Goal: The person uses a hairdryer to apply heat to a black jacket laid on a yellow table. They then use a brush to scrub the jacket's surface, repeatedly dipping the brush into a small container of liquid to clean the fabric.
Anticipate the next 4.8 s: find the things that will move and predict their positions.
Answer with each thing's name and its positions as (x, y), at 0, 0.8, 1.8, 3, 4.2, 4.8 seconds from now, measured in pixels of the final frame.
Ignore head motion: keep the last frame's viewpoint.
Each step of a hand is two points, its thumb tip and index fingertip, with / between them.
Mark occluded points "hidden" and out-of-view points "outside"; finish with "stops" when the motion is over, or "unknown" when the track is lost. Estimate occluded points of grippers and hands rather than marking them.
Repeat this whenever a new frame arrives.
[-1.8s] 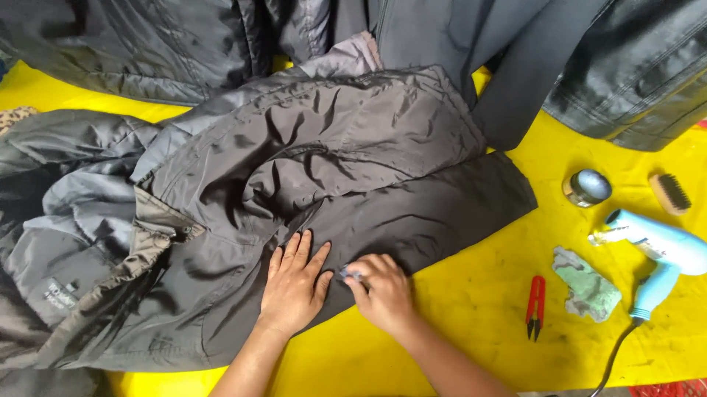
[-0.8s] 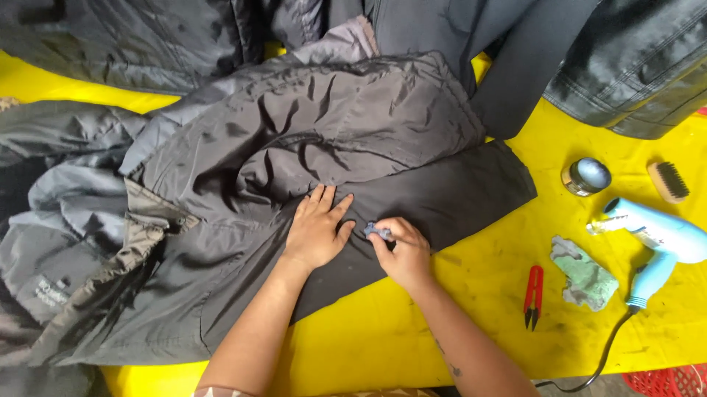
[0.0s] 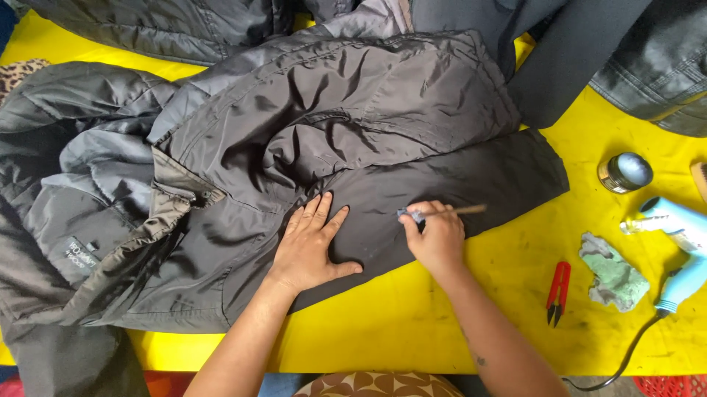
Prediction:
wooden stick brush with blue cloth tip: (440, 213) (416, 251) (437, 228) (459, 179) (431, 214) (382, 262)
right hand: (402, 219)/(410, 213) (384, 270)/(383, 257) (400, 231)/(410, 226) (421, 192)/(429, 187) (373, 221)/(378, 219) (364, 264)/(370, 259)

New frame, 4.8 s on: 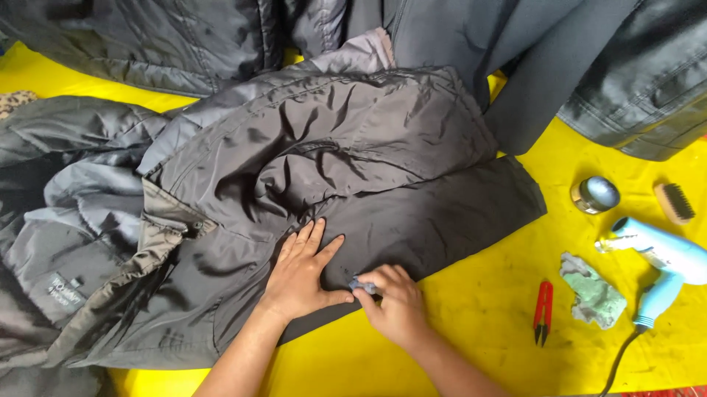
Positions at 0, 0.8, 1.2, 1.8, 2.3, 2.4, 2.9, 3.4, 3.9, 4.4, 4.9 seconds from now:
wooden stick brush with blue cloth tip: (373, 288) (455, 244) (429, 258) (425, 248) (402, 249) (441, 230) (428, 237) (699, 182) (642, 174) (675, 178) (415, 227)
left hand: (354, 298)/(341, 236) (354, 301)/(341, 238) (356, 301)/(341, 239) (355, 303)/(340, 240) (355, 304)/(341, 240) (354, 301)/(342, 237) (354, 300)/(344, 237) (351, 297)/(341, 237) (350, 298)/(338, 239) (355, 300)/(345, 238) (341, 269)/(333, 241)
right hand: (356, 290)/(361, 285) (416, 243)/(426, 238) (408, 258)/(418, 253) (408, 247)/(418, 239) (381, 250)/(393, 240) (404, 228)/(411, 223) (391, 238)/(391, 231) (648, 179)/(652, 169) (611, 190)/(612, 179) (626, 170)/(634, 168) (373, 239)/(371, 231)

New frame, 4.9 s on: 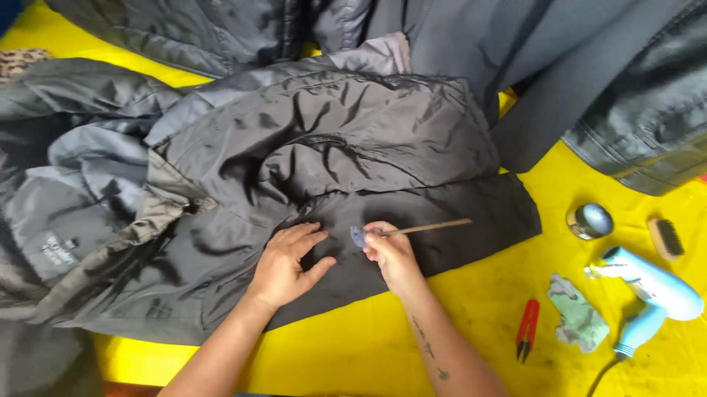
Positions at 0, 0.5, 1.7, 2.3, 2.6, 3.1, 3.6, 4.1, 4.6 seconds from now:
wooden stick brush with blue cloth tip: (409, 229) (450, 209) (401, 214) (420, 229) (326, 230) (348, 242) (406, 205) (410, 199) (384, 204)
black padded jacket with gray lining: (263, 198) (263, 199) (257, 186) stops
left hand: (331, 262)/(327, 234) (349, 274)/(340, 235) (293, 204)/(276, 177) (294, 206)/(275, 178) (295, 206)/(274, 179) (294, 201)/(275, 178) (292, 200)/(274, 177) (298, 208)/(275, 179) (298, 208)/(275, 178)
right hand: (367, 236)/(366, 229) (416, 205)/(416, 209) (370, 201)/(371, 193) (387, 208)/(391, 204) (310, 232)/(310, 223) (315, 228)/(318, 220) (372, 199)/(378, 198) (366, 202)/(373, 201) (350, 208)/(359, 205)

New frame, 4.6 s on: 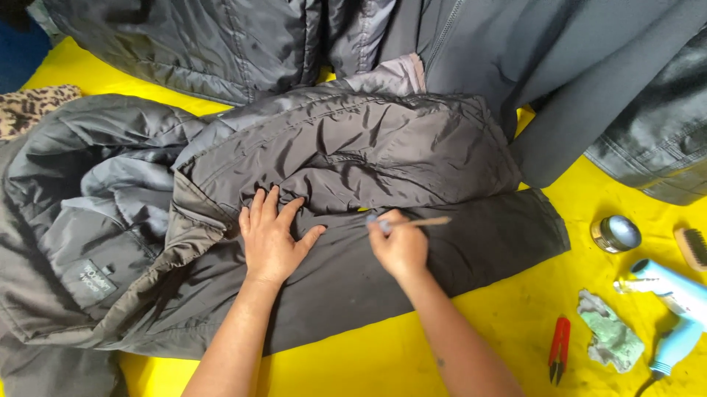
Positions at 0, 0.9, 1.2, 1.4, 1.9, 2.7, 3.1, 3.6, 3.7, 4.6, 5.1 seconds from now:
wooden stick brush with blue cloth tip: (407, 223) (386, 254) (430, 225) (371, 261) (391, 244) (394, 268) (410, 254) (411, 265) (407, 284) (400, 282) (400, 277)
right hand: (372, 227)/(381, 225) (347, 256)/(355, 250) (393, 226)/(401, 224) (345, 261)/(352, 254) (350, 245)/(352, 239) (359, 287)/(356, 280) (373, 258)/(372, 249) (367, 272)/(366, 263) (362, 289)/(359, 280) stops

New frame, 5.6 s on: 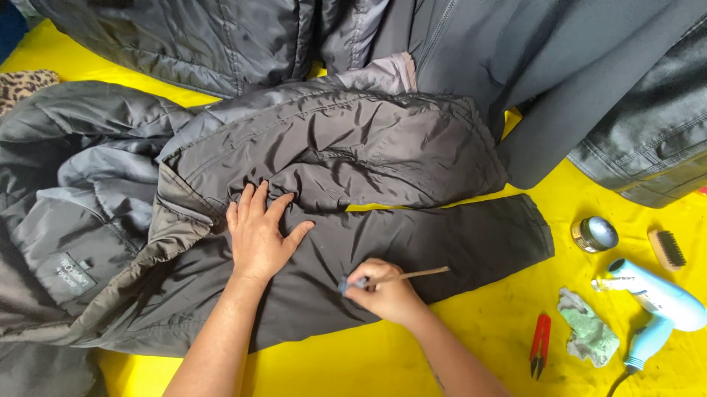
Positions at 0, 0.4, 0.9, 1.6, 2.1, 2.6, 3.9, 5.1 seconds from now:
wooden stick brush with blue cloth tip: (391, 278) (368, 273) (415, 261) (438, 256) (435, 265) (407, 270) (437, 245) (427, 251)
right hand: (348, 293)/(347, 282) (350, 276)/(355, 267) (375, 259)/(379, 256) (395, 257)/(403, 252) (393, 258)/(400, 255) (371, 267)/(376, 264) (394, 247)/(397, 241) (394, 245)/(401, 239)

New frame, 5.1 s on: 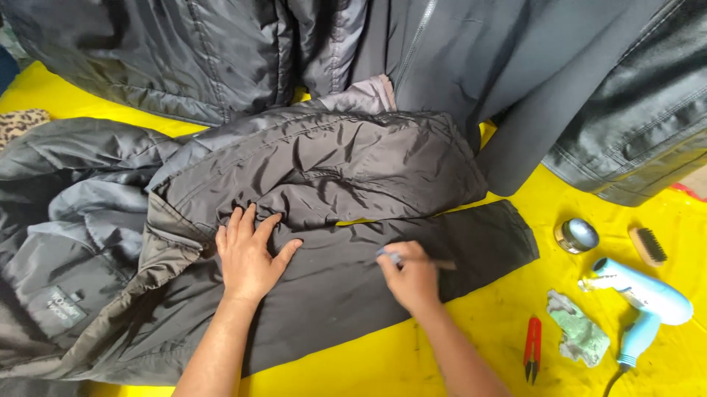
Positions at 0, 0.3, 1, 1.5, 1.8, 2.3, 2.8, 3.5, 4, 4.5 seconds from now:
wooden stick brush with blue cloth tip: (413, 261) (381, 286) (430, 259) (422, 268) (545, 240) (613, 214) (605, 219) (365, 281) (388, 274) (386, 287)
left hand: (299, 242)/(277, 218) (298, 242)/(276, 217) (297, 242)/(277, 216) (298, 241)/(278, 216) (302, 241)/(280, 215) (301, 242)/(278, 216) (303, 241)/(281, 217) (276, 250)/(270, 222) stops
right hand: (381, 258)/(387, 252) (349, 284)/(354, 276) (393, 259)/(398, 252) (377, 267)/(377, 260) (524, 242)/(534, 234) (599, 221)/(601, 213) (591, 230)/(588, 225) (308, 308)/(308, 297) (351, 296)/(356, 288) (343, 301)/(343, 290)

